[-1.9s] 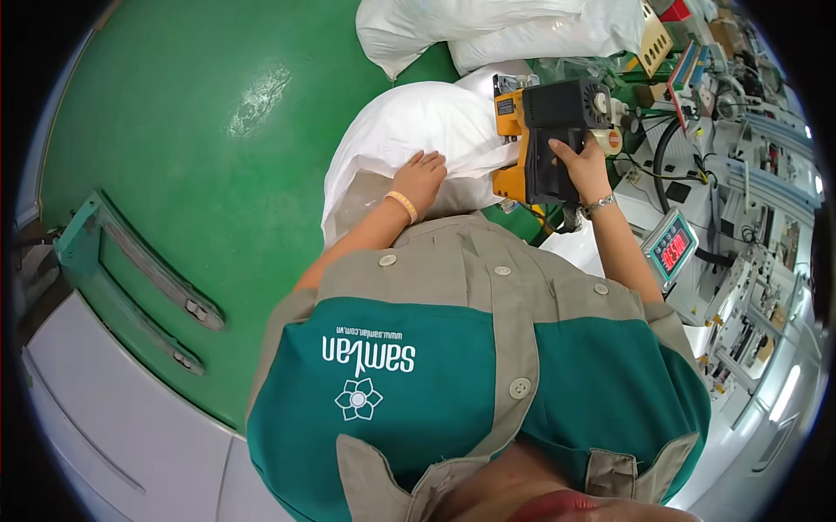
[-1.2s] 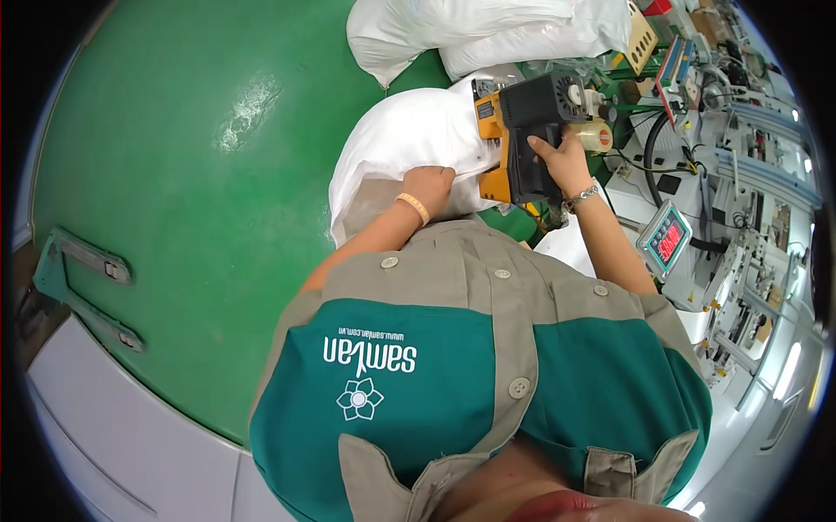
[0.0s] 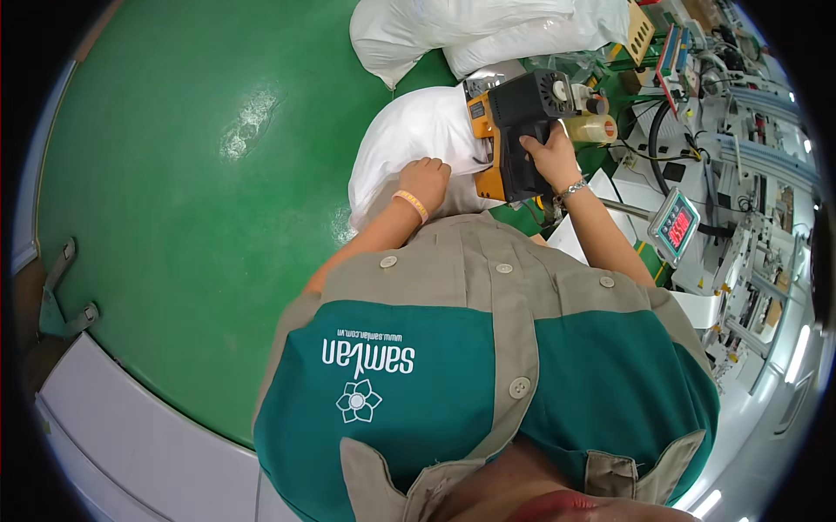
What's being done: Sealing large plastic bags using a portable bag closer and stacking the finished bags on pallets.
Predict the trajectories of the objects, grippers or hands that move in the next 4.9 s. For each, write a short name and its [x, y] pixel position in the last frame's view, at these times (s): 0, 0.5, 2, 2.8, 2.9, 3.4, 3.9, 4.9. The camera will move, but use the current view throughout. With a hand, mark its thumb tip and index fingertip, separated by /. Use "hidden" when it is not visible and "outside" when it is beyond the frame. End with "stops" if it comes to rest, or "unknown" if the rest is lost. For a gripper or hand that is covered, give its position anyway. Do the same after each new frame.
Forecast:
black and orange portable bag closer: [520, 133] [508, 132] [511, 134] [509, 132] [513, 135] [513, 134] [509, 136] [498, 136]
plain white filled sack: [411, 141] [412, 141] [407, 149] [410, 143] [418, 142] [427, 140] [430, 140] [431, 146]
left hand: [440, 178]/[441, 176] [454, 175]/[449, 177] [392, 213]/[378, 209] [426, 188]/[437, 156] [411, 181]/[417, 159] [426, 187]/[426, 188] [440, 186]/[440, 185] [431, 186]/[429, 186]
right hand: [523, 137]/[538, 130] [511, 138]/[528, 131] [518, 137]/[528, 127] [517, 134]/[527, 125] [521, 137]/[531, 129] [515, 139]/[530, 130] [514, 145]/[530, 136] [506, 146]/[520, 133]

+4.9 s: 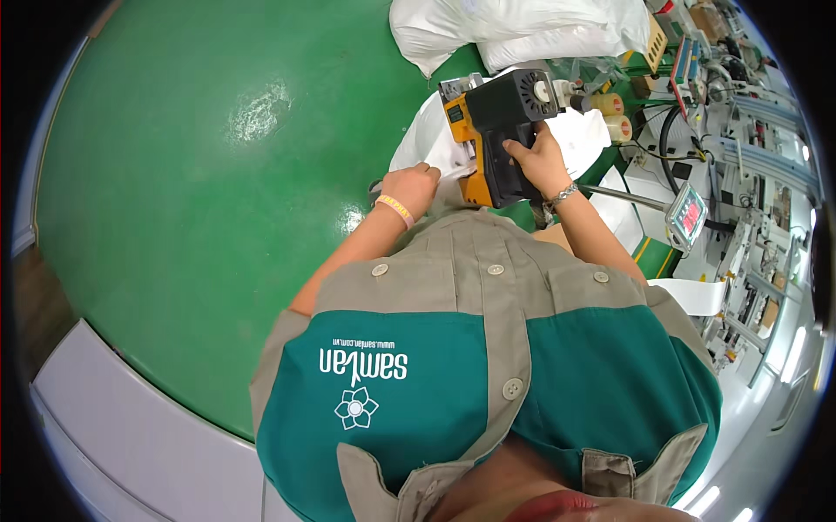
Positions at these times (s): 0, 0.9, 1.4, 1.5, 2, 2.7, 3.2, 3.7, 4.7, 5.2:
black and orange portable bag closer: [499, 133] [470, 145] [416, 122] [406, 113] [345, 89] [195, 150] [87, 161] [249, 164] [331, 110] [333, 109]
plain white filled sack: [431, 144] [515, 110] stops
gold-handled scissors: hidden hidden hidden hidden [546, 167] [546, 167] [538, 173] [597, 161] [520, 118] [499, 113]
left hand: [432, 183]/[429, 183] [375, 154]/[375, 150] [349, 201]/[366, 198] [372, 210]/[391, 188] [331, 138]/[348, 128] [202, 157]/[198, 158] [121, 215]/[124, 208] [242, 180]/[237, 170] [310, 161]/[308, 132] [313, 162]/[311, 130]
right hand: [506, 143]/[521, 130] [483, 164]/[496, 143] [417, 172]/[435, 133] [403, 171]/[420, 133] [363, 154]/[370, 128] [467, 213]/[465, 213] [472, 207]/[479, 223] [548, 198]/[536, 193] [387, 154]/[396, 193] [383, 143]/[385, 190]

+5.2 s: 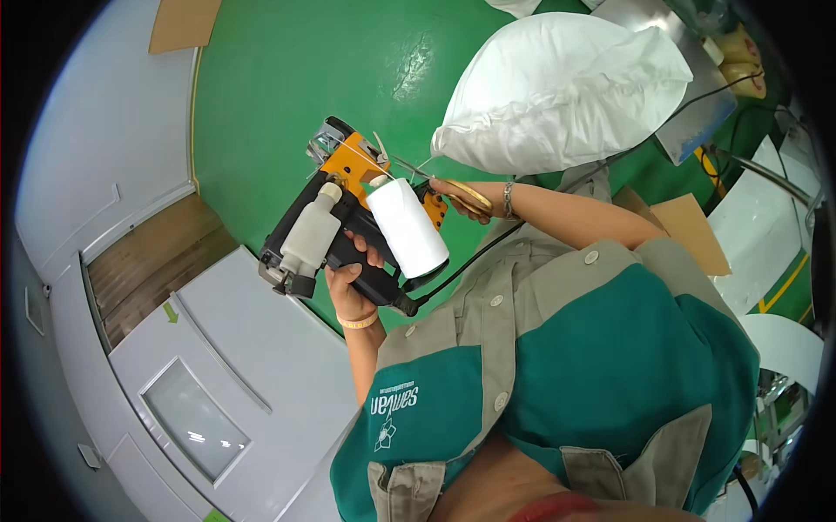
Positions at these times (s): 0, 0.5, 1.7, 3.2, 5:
black and orange portable bag closer: [350, 219] [349, 220] [561, 5] [576, 68] hidden
plain white filled sack: [562, 95] [562, 95] [562, 95] [468, 125] [162, 290]
gold-handled scissors: [444, 185] [446, 183] [638, 175] [618, 115] hidden
left hand: [357, 269]/[351, 235] [355, 269]/[350, 233] [550, 24]/[547, 16] [384, 129]/[379, 110] [205, 321]/[202, 318]
right hand: [433, 178]/[462, 210] [434, 177]/[456, 209] [624, 186]/[626, 204] [567, 198]/[566, 135] [171, 217]/[179, 211]

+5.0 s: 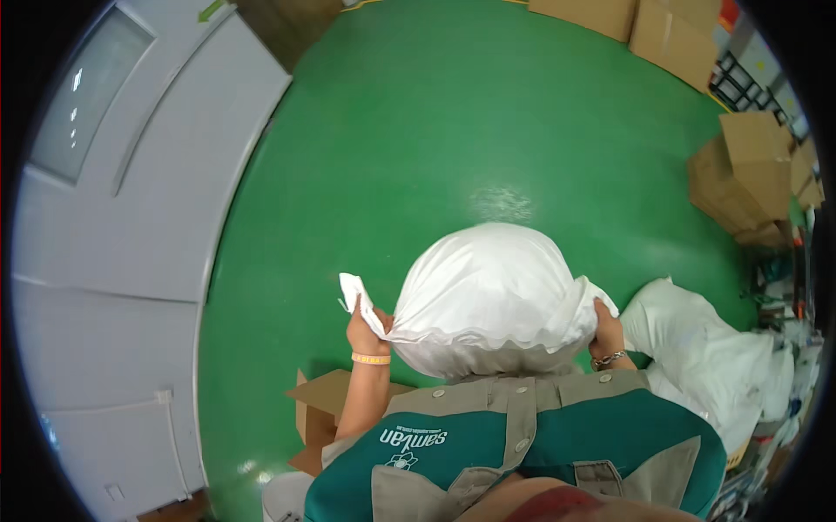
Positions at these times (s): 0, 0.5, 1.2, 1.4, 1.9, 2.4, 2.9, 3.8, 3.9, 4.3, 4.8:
plain white filled sack: [486, 300] outside outside outside outside outside outside [234, 7] [223, 19] [243, 114] [190, 105]
yellow plastic strip curtain: [290, 26] [290, 26] [290, 26] [290, 26] [290, 26] [290, 26] [290, 26] [290, 26] [290, 26] [308, 117] outside
left hand: [356, 294]/[368, 304] outside outside outside outside outside outside [244, 49]/[249, 41] [238, 61]/[241, 55] [240, 173]/[258, 179] [167, 137]/[178, 143]
right hand: [596, 300]/[589, 297] outside outside outside outside outside outside [234, 19]/[244, 25] [225, 31]/[232, 40] [211, 34]/[216, 39] outside

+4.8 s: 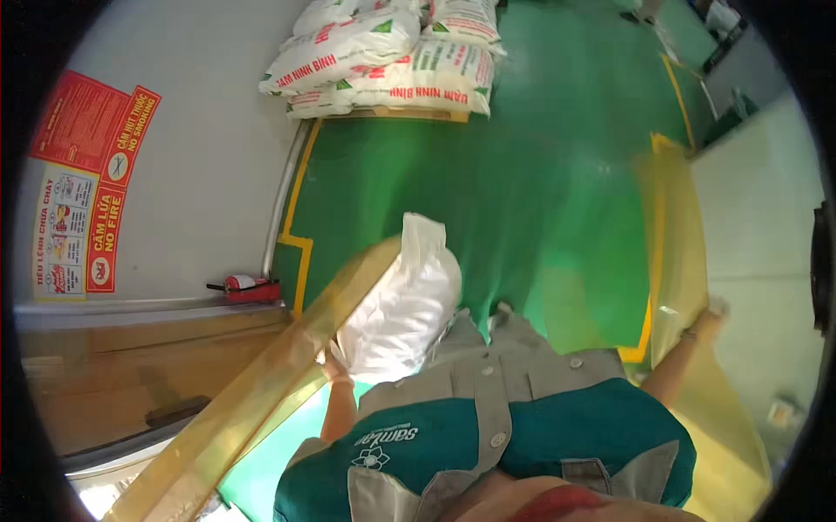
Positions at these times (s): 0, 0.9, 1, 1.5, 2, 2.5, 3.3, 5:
plain white filled sack: [402, 307] [450, 59] [489, 32] outside outside outside outside outside
yellow plastic strip curtain: [673, 281] [489, 43] stops
left hand: [325, 345]/[330, 347] [401, 82]/[396, 89] [443, 36]/[447, 41] outside outside outside outside outside
right hand: [702, 302]/[713, 305] [483, 51]/[486, 60] [523, 39]/[522, 44] outside outside outside outside outside

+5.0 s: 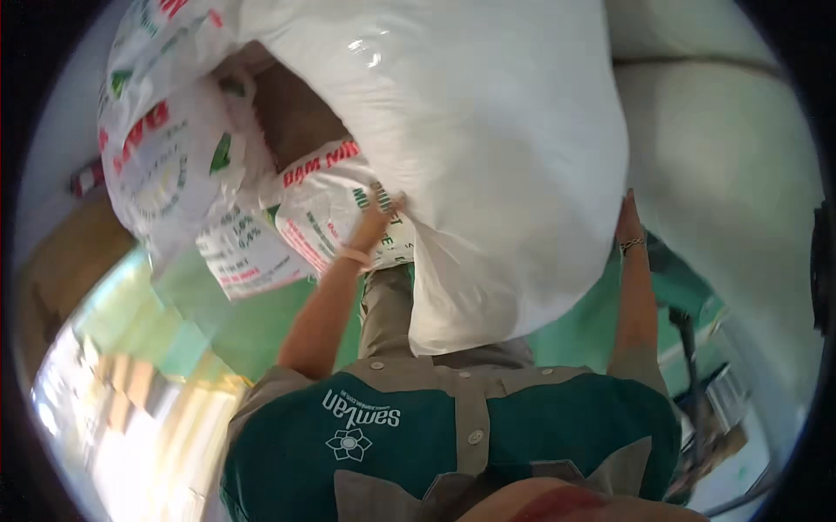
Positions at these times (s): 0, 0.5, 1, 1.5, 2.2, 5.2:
plain white filled sack: [483, 157] [127, 347] [107, 395] [57, 346] [173, 494] hidden
left hand: [378, 185]/[376, 175] [198, 282]/[221, 278] [200, 356]/[182, 323] [183, 360]/[171, 340] [227, 500]/[225, 496] [119, 433]/[119, 437]
right hand: [633, 201]/[620, 198] [387, 318]/[381, 280] [374, 377]/[408, 332] [54, 210]/[39, 190] [195, 479]/[197, 476] [94, 371]/[94, 369]

